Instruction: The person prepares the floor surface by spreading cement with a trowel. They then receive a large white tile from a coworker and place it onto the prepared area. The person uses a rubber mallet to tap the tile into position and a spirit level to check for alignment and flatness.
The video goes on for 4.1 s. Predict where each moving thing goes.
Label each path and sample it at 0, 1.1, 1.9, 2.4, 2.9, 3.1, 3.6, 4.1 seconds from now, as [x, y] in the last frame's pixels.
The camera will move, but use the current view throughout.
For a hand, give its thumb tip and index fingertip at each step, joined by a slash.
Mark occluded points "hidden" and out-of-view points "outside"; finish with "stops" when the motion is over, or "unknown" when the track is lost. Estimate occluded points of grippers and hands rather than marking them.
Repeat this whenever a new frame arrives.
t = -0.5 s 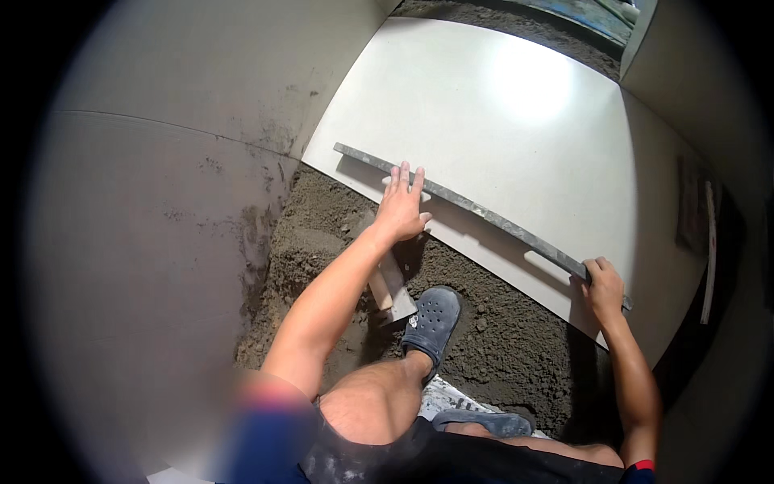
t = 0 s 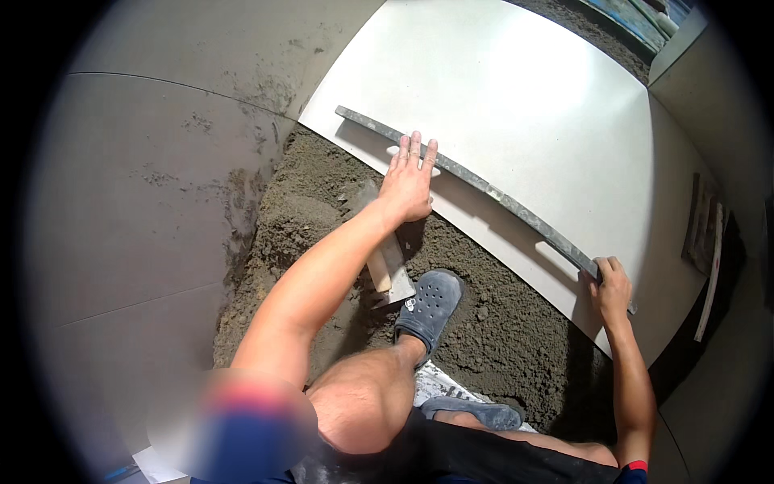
long metal spirit level: [496, 195] [566, 153] [551, 152] [545, 114] [568, 122] [583, 134] [592, 140] [596, 133]
left hand: [426, 193]/[432, 139] [396, 127]/[362, 108] [598, 176]/[598, 185] [548, 142]/[547, 126] [569, 137]/[569, 122] [580, 150]/[583, 131] [589, 156]/[590, 132] [593, 149]/[594, 130]
right hand: [591, 276]/[597, 265] [638, 294]/[640, 306] [557, 330]/[563, 325] [527, 316]/[548, 285] [635, 285]/[659, 273] stops

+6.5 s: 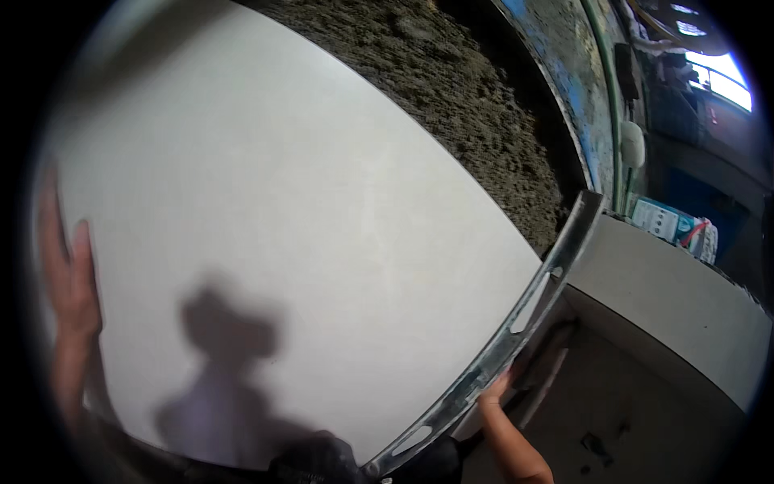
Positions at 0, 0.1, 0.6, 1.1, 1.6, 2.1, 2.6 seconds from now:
long metal spirit level: [486, 368] [489, 366] [475, 354] [490, 382] hidden hidden [46, 242]
left hand: [78, 228]/[55, 172] [108, 214]/[75, 159] [120, 303]/[78, 291] [141, 337]/[99, 336] unknown
right hand: [513, 365]/[510, 358] [509, 363]/[496, 356] [454, 374]/[459, 373] [468, 403]/[476, 394] unknown

